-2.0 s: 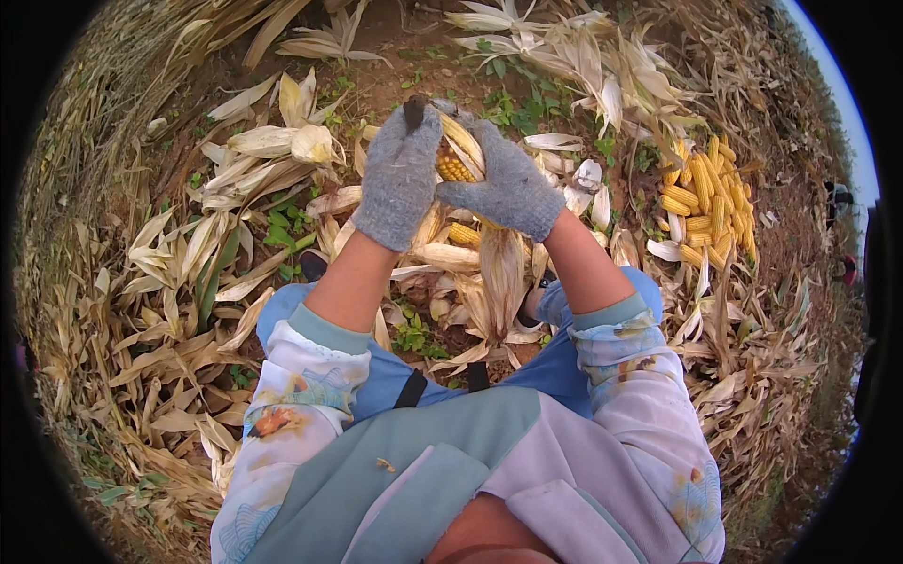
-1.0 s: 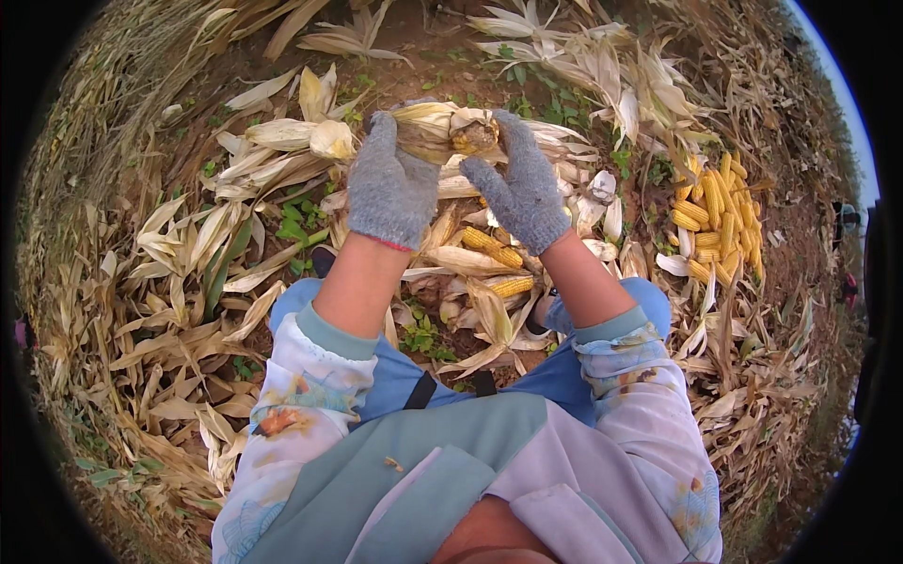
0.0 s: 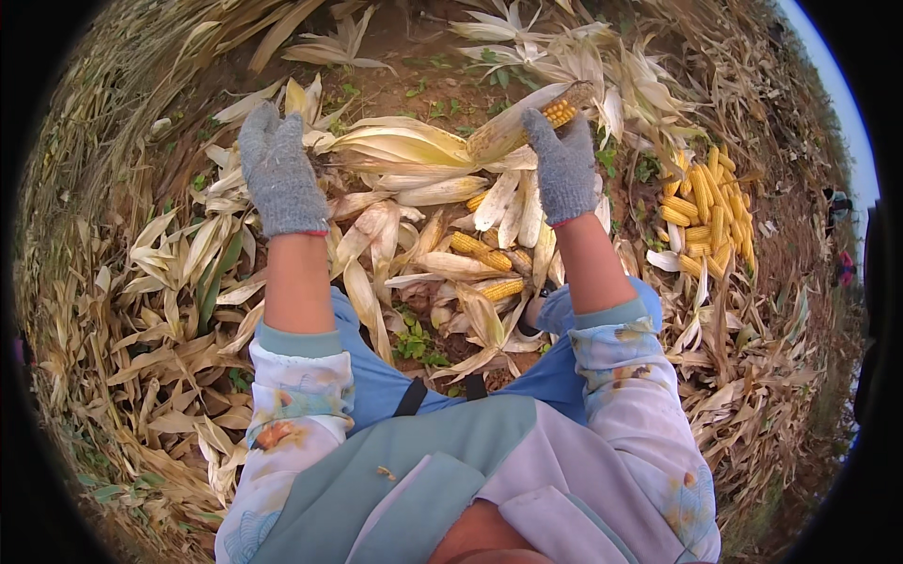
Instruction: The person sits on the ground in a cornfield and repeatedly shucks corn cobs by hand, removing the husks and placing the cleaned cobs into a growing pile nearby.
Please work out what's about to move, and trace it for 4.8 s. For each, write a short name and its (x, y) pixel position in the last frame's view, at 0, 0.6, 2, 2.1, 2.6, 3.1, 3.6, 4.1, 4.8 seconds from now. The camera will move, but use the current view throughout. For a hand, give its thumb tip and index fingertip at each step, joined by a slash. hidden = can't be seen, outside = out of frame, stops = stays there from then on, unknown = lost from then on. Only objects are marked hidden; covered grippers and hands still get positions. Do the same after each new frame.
large yellow corn cob: (522, 123) (463, 172) (471, 147) (478, 145) (518, 124) (560, 112) (435, 157) (482, 161) (498, 198)
dry corn husk with dark silk: (398, 147) (417, 245) (404, 207) (400, 200) (369, 176) (447, 110) (406, 95) (483, 94) (512, 91)
left hand: (291, 109)/(284, 100) (466, 155)/(462, 127) (397, 118)/(412, 116) (386, 113)/(400, 110) (288, 114)/(303, 104) (379, 167)/(390, 160) (423, 131)/(450, 134) (495, 206)/(467, 149) (490, 254)/(479, 178)
right hand: (528, 114)/(542, 102) (453, 189)/(463, 139) (485, 140)/(482, 129) (507, 127)/(493, 125) (584, 107)/(558, 101) (595, 107)/(598, 103) (440, 218)/(459, 161) (477, 153)/(464, 156) (524, 113)/(508, 120)

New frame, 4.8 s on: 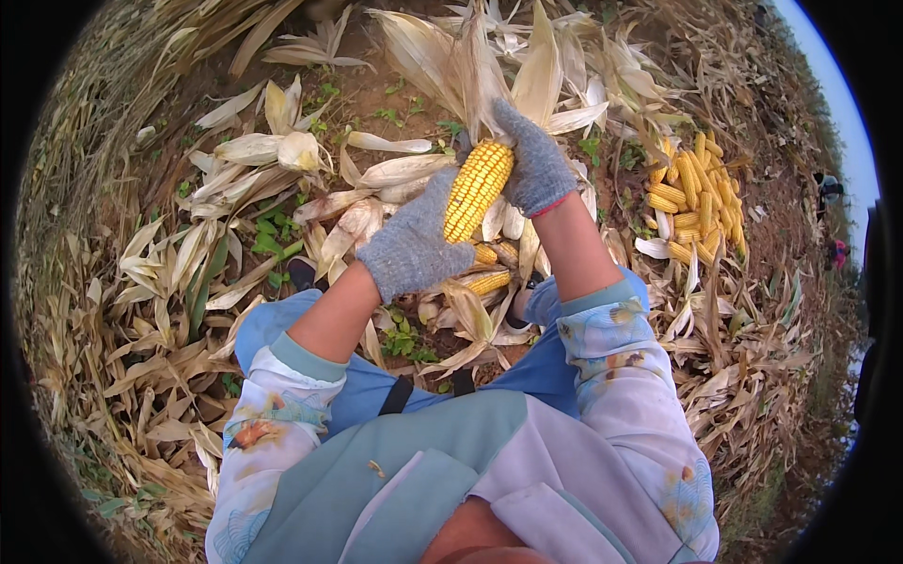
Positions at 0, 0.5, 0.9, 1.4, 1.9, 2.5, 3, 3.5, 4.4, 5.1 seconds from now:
large yellow corn cob: (476, 190) (478, 196) (465, 243) (463, 201) (458, 215) (475, 210) (496, 213) (407, 164) (495, 144) (684, 140)
dry corn husk with dark silk: (483, 82) (502, 69) (482, 109) (484, 91) (447, 155) stops
left hand: (469, 247)/(456, 171) (461, 249)/(448, 169) (426, 259)/(463, 203) (437, 250)/(440, 182) (430, 255)/(437, 191) (483, 257)/(483, 197) (489, 265)/(512, 221) (412, 172)/(423, 156) (469, 216)/(451, 202) (400, 161)/(398, 155)
right hand: (499, 104)/(485, 112) (504, 107)/(486, 114) (486, 147)/(471, 152) (513, 119)/(493, 123) (468, 152)/(463, 146) (540, 108)/(538, 104) (606, 102)/(605, 97) (471, 146)/(465, 143) (496, 133)/(481, 135) (684, 130)/(673, 120)

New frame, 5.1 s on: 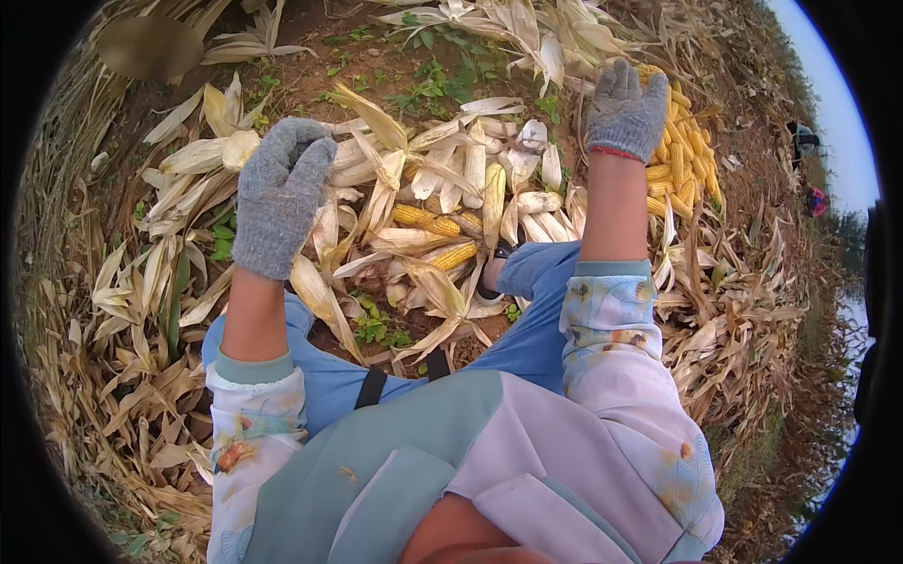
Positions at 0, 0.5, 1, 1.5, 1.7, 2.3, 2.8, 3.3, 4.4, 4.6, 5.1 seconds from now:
bare yellow corn cob: (426, 221) (426, 221) (426, 221) (426, 221) (426, 221) (417, 229) (390, 169) (320, 149) (422, 104) (416, 114) (445, 127)
dry corn husk with dark silk: (387, 148) (387, 148) (359, 149) hidden hidden hidden hidden hidden hidden hidden hidden
left hand: (327, 149)/(325, 142) (239, 114)/(236, 97) (204, 120)/(207, 108) (224, 103)/(231, 102) (241, 111)/(247, 107) (291, 106)/(293, 101) (255, 103)/(264, 98) (215, 95)/(265, 79) (399, 177)/(385, 145) (400, 183)/(390, 151) (308, 145)/(309, 139)
right hand: (645, 77)/(632, 68) (406, 152)/(421, 146) (382, 169)/(392, 172) (418, 151)/(424, 152) (453, 226)/(464, 221) (415, 252)/(439, 233) (408, 166)/(412, 183) (374, 174)/(350, 172) (438, 76)/(414, 84) (425, 95)/(404, 101) (459, 103)/(443, 114)

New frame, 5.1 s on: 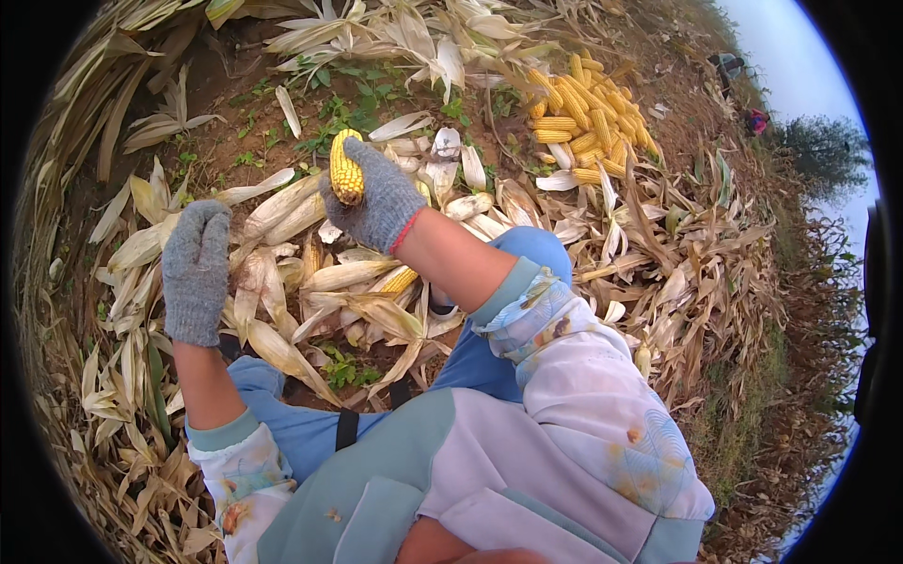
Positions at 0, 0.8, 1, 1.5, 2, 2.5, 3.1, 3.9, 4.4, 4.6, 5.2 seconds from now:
corn ear with pale yellow kernels: (346, 275) (346, 275) (346, 275) (346, 275) (346, 275) (343, 277) (271, 223) (252, 218) (247, 213) (245, 210) (255, 208)
pale dry corn husk: hidden hidden hidden hidden hidden hidden (281, 217) (262, 213) (258, 207) (257, 204) (266, 202)
left hand: (220, 223)/(220, 216) (284, 226)/(278, 188) (255, 216)/(258, 193) (131, 223)/(129, 203) (171, 215)/(165, 198) (189, 216)/(185, 194) (194, 199)/(195, 183) (219, 204)/(222, 200) (240, 198)/(238, 188) (216, 196)/(230, 178) (218, 204)/(237, 186)
right hand: (352, 139)/(341, 154) (283, 227)/(282, 192) (289, 202)/(291, 193) (342, 159)/(341, 127) (357, 266)/(364, 274) (344, 253)/(341, 264) (276, 239)/(271, 214) (283, 265)/(287, 207) (260, 278)/(256, 206) (261, 265)/(259, 198) (264, 243)/(285, 167)

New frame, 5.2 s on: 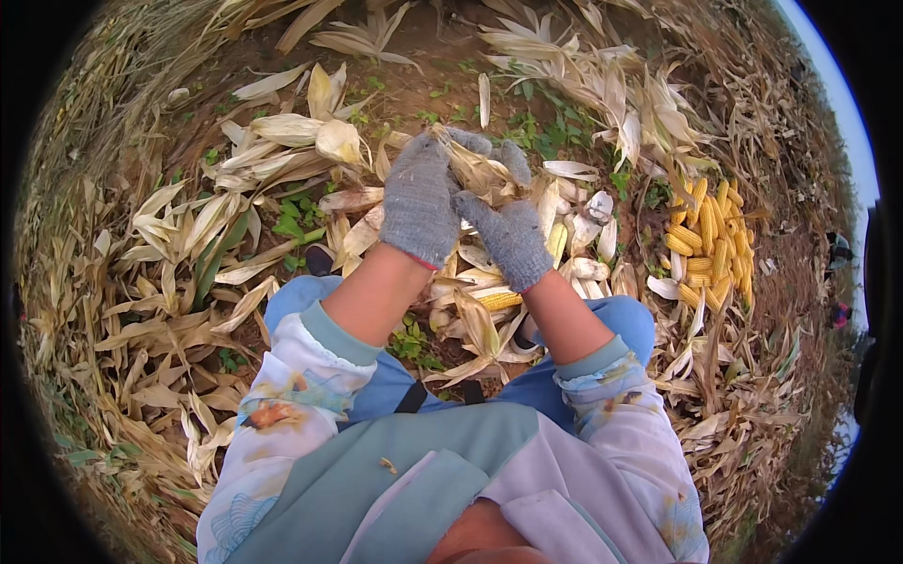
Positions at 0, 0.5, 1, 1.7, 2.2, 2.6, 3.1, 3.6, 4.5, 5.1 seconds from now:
corn ear with pale yellow kernels: (480, 169) (530, 164) (566, 158) (510, 168) (480, 190) (476, 177) (471, 177) (461, 153) (577, 153) (495, 165)
pale dry corn husk: (480, 169) (524, 163) (546, 165) (506, 196) (482, 204) (479, 170) (472, 168) (451, 132) (473, 169) (470, 275)
left hand: (441, 142)/(467, 140) (436, 138)/(455, 141) (453, 146)/(461, 161) (425, 131)/(429, 114) (463, 140)/(463, 148) (447, 135)/(467, 131) (436, 129)/(463, 134) (411, 131)/(431, 122) (398, 132)/(407, 136) (464, 149)/(459, 133)
right hand: (455, 200)/(502, 151) (497, 169)/(490, 158) (610, 139)/(579, 129) (523, 165)/(520, 159) (473, 191)/(486, 169) (450, 214)/(493, 160) (443, 225)/(497, 160) (473, 174)/(503, 149) (605, 140)/(581, 132) (470, 189)/(491, 163)

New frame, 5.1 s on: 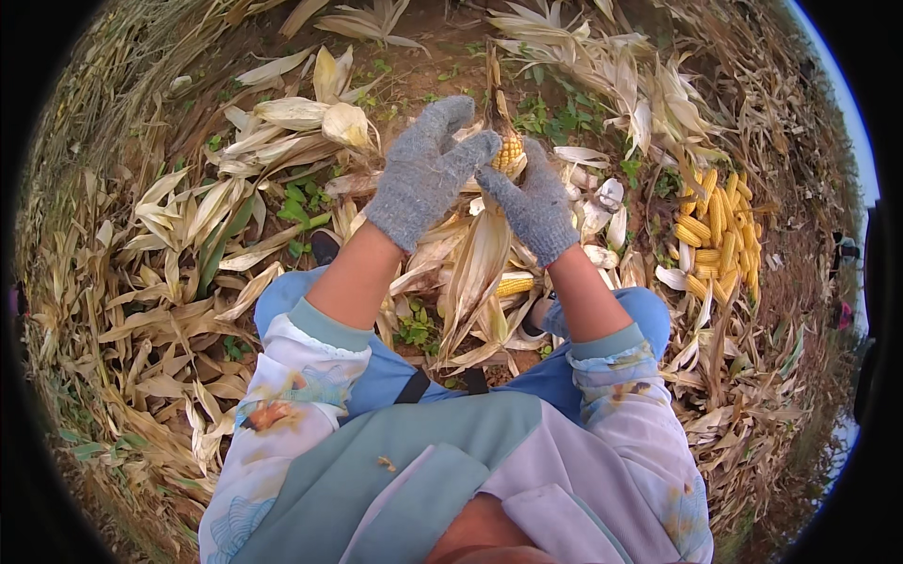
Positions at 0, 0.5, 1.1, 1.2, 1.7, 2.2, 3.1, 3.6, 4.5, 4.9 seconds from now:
corn ear with pale yellow kernels: (506, 148) (480, 158) (460, 136) (460, 134) (541, 142) (580, 129) (551, 140) (564, 153) (571, 158) (553, 168)
pale dry corn husk: (480, 261) (505, 266) (508, 180) (510, 166) (476, 151) (461, 145) (483, 261) (500, 259) hidden hidden
left hand: (474, 131)/(469, 114) (451, 115)/(479, 123) (397, 103)/(427, 99) (398, 101)/(431, 98) (432, 115)/(472, 115) (342, 100)/(349, 94) (522, 200)/(506, 164) (527, 203)/(516, 165) (514, 226)/(509, 219) (516, 218)/(502, 193)
right hand: (480, 172)/(501, 146) (467, 188)/(493, 143) (467, 183)/(508, 128) (459, 187)/(502, 130) (555, 134)/(530, 129) (605, 123)/(597, 116) (601, 125)/(560, 104) (554, 137)/(553, 129) (582, 125)/(544, 129) (592, 135)/(551, 131)

